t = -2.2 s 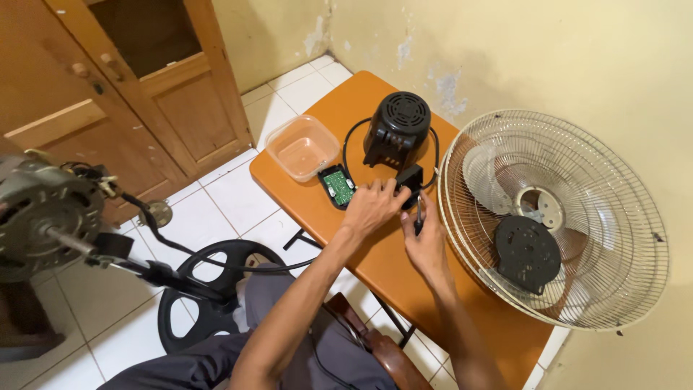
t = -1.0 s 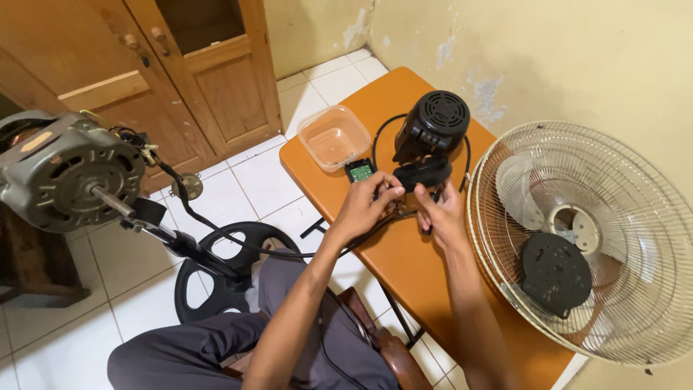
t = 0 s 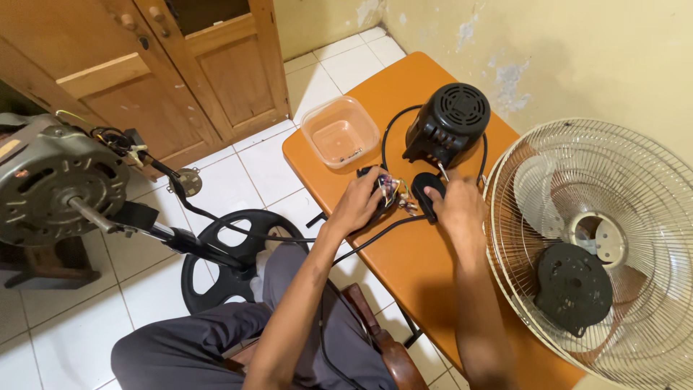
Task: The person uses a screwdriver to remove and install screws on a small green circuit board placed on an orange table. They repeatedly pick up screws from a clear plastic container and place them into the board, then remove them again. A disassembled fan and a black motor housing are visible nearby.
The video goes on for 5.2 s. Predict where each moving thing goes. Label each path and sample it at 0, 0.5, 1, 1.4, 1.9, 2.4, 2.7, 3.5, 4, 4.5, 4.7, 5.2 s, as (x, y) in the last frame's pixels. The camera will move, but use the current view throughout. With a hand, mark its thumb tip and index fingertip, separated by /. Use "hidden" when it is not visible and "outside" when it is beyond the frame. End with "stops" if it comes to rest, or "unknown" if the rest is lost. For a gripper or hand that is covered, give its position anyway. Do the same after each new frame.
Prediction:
green circuit board in black case: (378, 190) (388, 198) (383, 213) (369, 202) (367, 201) (372, 202) (381, 202) (396, 205) (387, 207) (379, 207) stops
black-handled screwdriver: (444, 172) (431, 176) (417, 180) (402, 193) (399, 202) (405, 200) (400, 191) (421, 190) (405, 194) (396, 200) (395, 206) (387, 209)
left hand: (385, 186)/(385, 178) (377, 187)/(382, 176) (383, 205)/(389, 187) (378, 212)/(377, 188) (372, 224)/(361, 181) (372, 205)/(354, 176) (371, 198)/(353, 181) (363, 200)/(369, 192) (363, 210)/(370, 201) (363, 220)/(364, 202) (361, 220)/(361, 211) (365, 220)/(364, 215)
right hand: (428, 190)/(449, 175) (397, 223)/(403, 185) (399, 194)/(412, 175) (396, 202)/(392, 194) (391, 222)/(379, 187) (393, 234)/(394, 187) (391, 233)/(399, 199) (408, 222)/(411, 177) (392, 233)/(398, 179) (384, 209)/(385, 197) (385, 213)/(385, 202) (375, 219)/(377, 206)

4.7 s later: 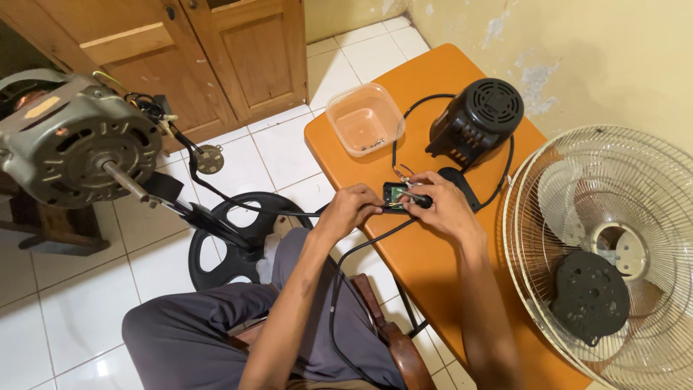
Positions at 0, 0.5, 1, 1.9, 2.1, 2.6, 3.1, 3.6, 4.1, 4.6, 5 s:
black-handled screwdriver: (416, 198) (407, 201) (409, 202) (412, 194) (408, 195) (410, 195) (410, 198) (429, 176) (403, 161) (430, 165) (431, 174)
left hand: (379, 210)/(380, 202) (383, 211)/(383, 206) (384, 213)/(385, 206) (383, 210)/(379, 206) (382, 208)/(381, 206) (380, 207)/(382, 202) (376, 212)/(380, 205) (383, 213)/(379, 209) (384, 209)/(385, 203) (381, 183)/(405, 159) (397, 176)/(407, 165)
right hand: (406, 205)/(406, 194) (395, 210)/(397, 198) (395, 216)/(399, 204) (395, 214)/(398, 204) (396, 211)/(399, 202) (396, 206)/(400, 199) (397, 205)/(400, 200) (415, 175)/(426, 170) (399, 175)/(405, 170) (414, 174)/(417, 169) (414, 184)/(414, 179)

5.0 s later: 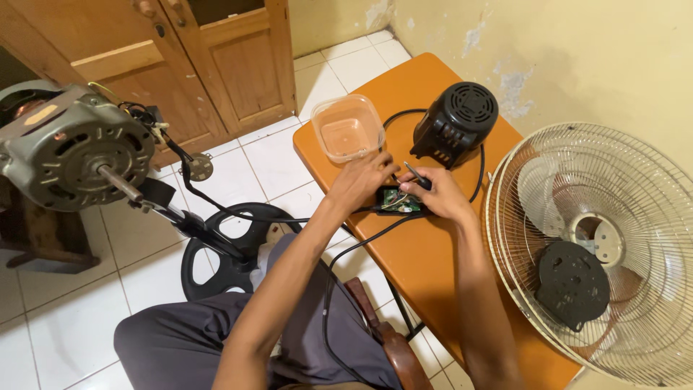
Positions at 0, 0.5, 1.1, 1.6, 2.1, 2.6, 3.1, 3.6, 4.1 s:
black plastic case cover: (439, 180) (439, 180) (439, 180) (439, 180) (439, 180) (439, 180) (439, 180) (435, 171) (388, 159)
black-handled screwdriver: (418, 177) (424, 177) (431, 170) (429, 172) (418, 181) (429, 179) (468, 163) (453, 169) (406, 161)
clear plastic container: (348, 129) (355, 117) stops
black power cord: (391, 117) (390, 119) (397, 112) (469, 73) (432, 95) (399, 101) stops
left hand: (386, 180)/(395, 168) (349, 152)/(353, 143) (395, 135)/(384, 145) (436, 127)/(442, 107) (393, 161)/(391, 145) (369, 175)/(363, 163) (363, 172)/(357, 157) (364, 174)/(359, 157) (363, 165)/(359, 151)
right hand: (402, 187)/(402, 182) (406, 182)/(406, 179) (413, 172)/(414, 170) (413, 177)/(415, 175) (401, 191)/(403, 183) (413, 184)/(411, 179) (447, 163)/(452, 155) (435, 195)/(453, 165) (403, 175)/(405, 158)

